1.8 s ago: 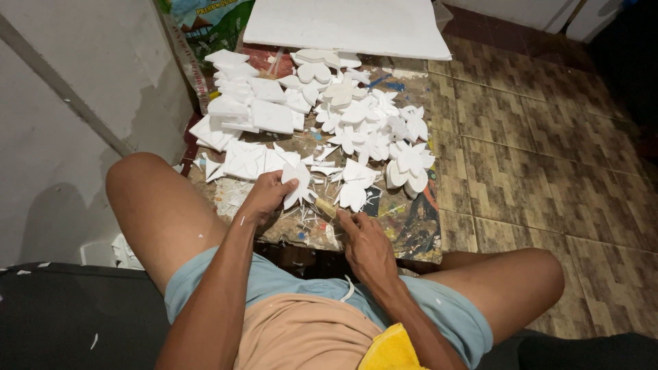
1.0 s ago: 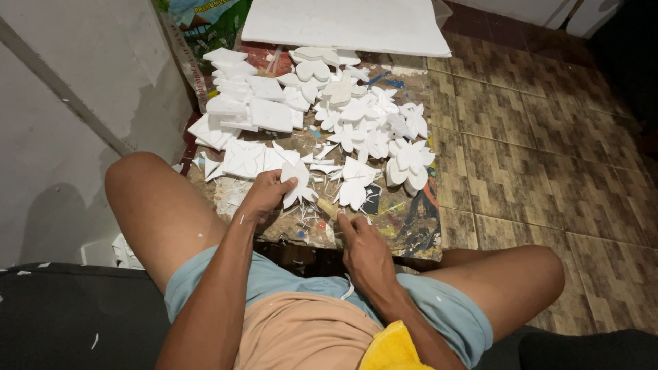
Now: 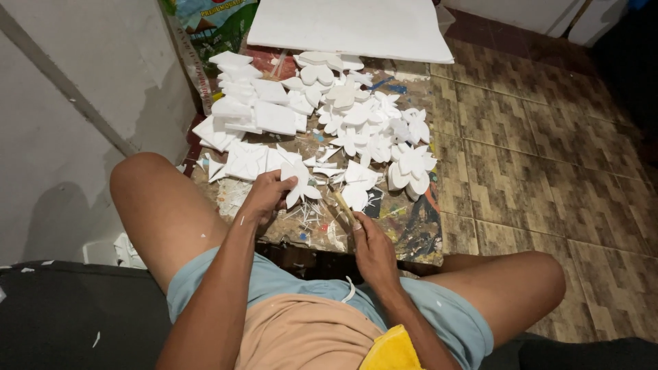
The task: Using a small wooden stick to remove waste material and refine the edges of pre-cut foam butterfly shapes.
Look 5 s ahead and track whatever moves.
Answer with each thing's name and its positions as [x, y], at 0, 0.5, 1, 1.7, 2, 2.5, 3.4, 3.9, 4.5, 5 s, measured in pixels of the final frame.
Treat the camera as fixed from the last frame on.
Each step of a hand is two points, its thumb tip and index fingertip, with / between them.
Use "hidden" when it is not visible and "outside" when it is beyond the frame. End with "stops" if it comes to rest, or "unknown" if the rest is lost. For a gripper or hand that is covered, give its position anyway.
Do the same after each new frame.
small wooden stick: [343, 206] [334, 210] [327, 209] [324, 211] [324, 211] [331, 214] [328, 206] [328, 206] [330, 206] [334, 212]
right hand: [357, 227]/[352, 215] [354, 232]/[345, 213] [349, 240]/[338, 217] [343, 239]/[333, 220] [343, 239]/[334, 222] [353, 247]/[342, 221] [355, 233]/[342, 208] [352, 234]/[340, 212] [353, 233]/[342, 213] [358, 235]/[345, 213]

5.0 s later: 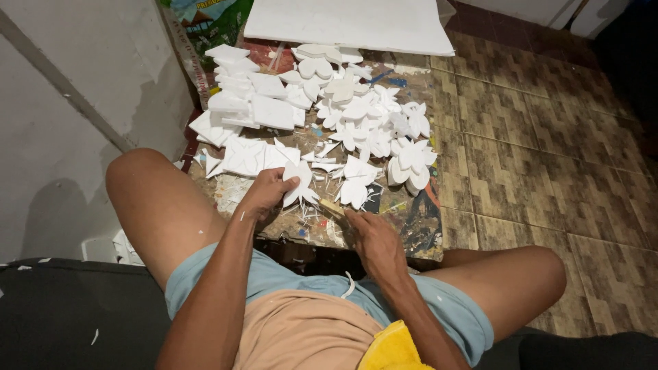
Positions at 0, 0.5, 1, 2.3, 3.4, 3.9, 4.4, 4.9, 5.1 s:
small wooden stick: [333, 209] [342, 206] [355, 169] [328, 184] [327, 182] [323, 184] [319, 187] [336, 184] [335, 166]
white foam butterfly: [299, 181] [300, 180] [308, 164] [310, 184] [310, 184] [308, 184] [307, 181] [309, 182] [314, 186]
left hand: [295, 182]/[294, 179] [295, 181]/[294, 177] [303, 177]/[297, 172] [305, 179]/[304, 165] [305, 180]/[304, 167] [303, 178]/[301, 165] [302, 177]/[299, 163] [300, 180]/[295, 164] [308, 183]/[306, 169]
right hand: [358, 231]/[344, 210] [364, 229]/[354, 209] [338, 183]/[349, 178] [339, 211]/[334, 189] [335, 211]/[332, 187] [331, 213]/[328, 191] [326, 217]/[323, 196] [338, 213]/[341, 189] [317, 190]/[339, 168]

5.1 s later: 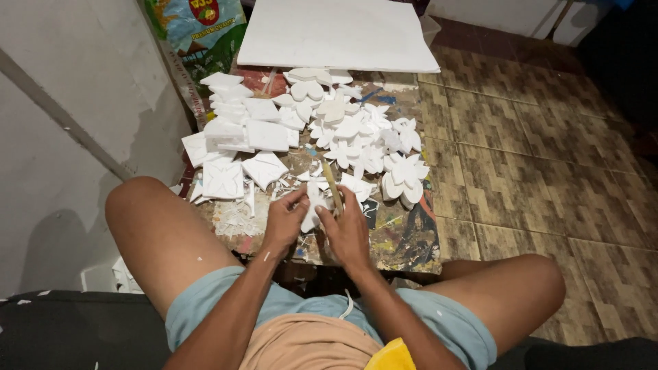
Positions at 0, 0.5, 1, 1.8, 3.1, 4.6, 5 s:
small wooden stick: [332, 185] [338, 170] [382, 198] [355, 207] [326, 209] [318, 216] [320, 206]
white foam butterfly: [313, 206] [320, 215] [311, 199] [326, 204] [301, 190] [295, 187] [296, 187]
left hand: [307, 202]/[305, 188] [313, 213]/[315, 199] [302, 199]/[300, 188] [316, 209]/[316, 199] [295, 196]/[293, 191] [290, 194]/[287, 188] [289, 193]/[287, 188]
right hand: [316, 209]/[336, 187] [339, 191]/[340, 174] [371, 209]/[371, 224] [339, 228]/[343, 214] [337, 230]/[334, 211] [323, 237]/[324, 224] [331, 232]/[327, 208]

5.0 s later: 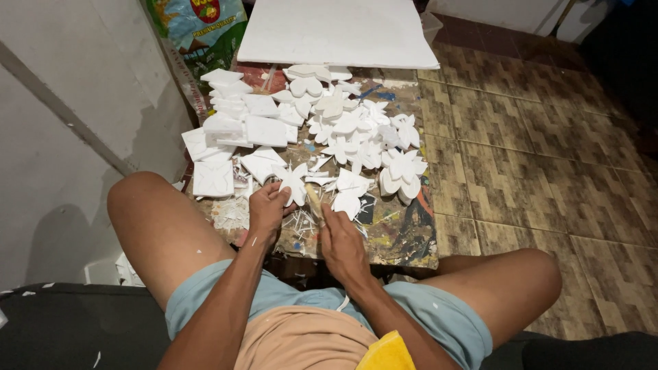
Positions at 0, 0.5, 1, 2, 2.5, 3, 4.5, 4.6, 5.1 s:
small wooden stick: [315, 201] [307, 201] [307, 202] [306, 208] [316, 207] [329, 202] [306, 206] stops
right hand: [326, 228]/[322, 204] [318, 234]/[313, 205] [319, 233]/[312, 205] [310, 240]/[311, 215] [319, 239]/[322, 218] [335, 223]/[333, 210] [316, 240]/[314, 215] stops

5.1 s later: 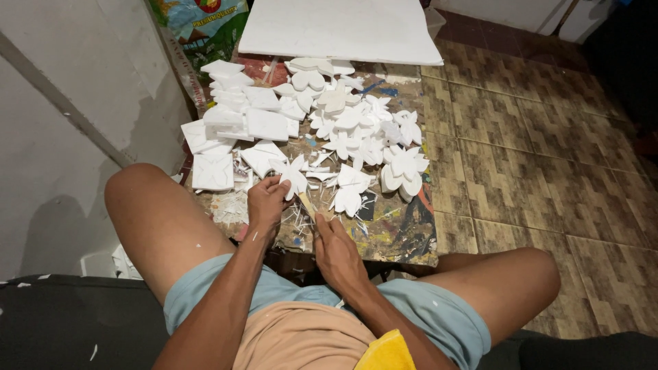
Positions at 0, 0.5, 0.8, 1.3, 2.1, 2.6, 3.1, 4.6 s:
small wooden stick: [307, 206] [322, 201] [313, 200] [313, 202] [311, 203] [311, 204] [314, 208] [309, 199]
right hand: [319, 240]/[315, 213] [334, 228]/[330, 206] [327, 227]/[322, 207] [323, 228]/[319, 208] [322, 229]/[319, 208] [322, 232]/[319, 210] [331, 234]/[326, 215] [323, 229]/[318, 208]

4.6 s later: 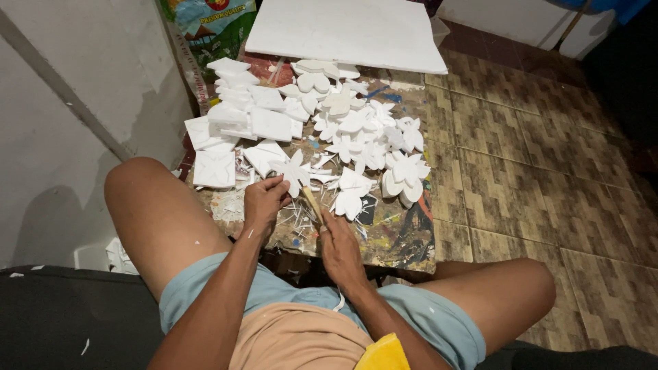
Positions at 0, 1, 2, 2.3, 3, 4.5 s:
right hand: [325, 232]/[320, 211] [320, 233]/[317, 211] [318, 232]/[318, 208] [316, 238]/[314, 214] [320, 239]/[317, 211] [309, 222]/[307, 216]

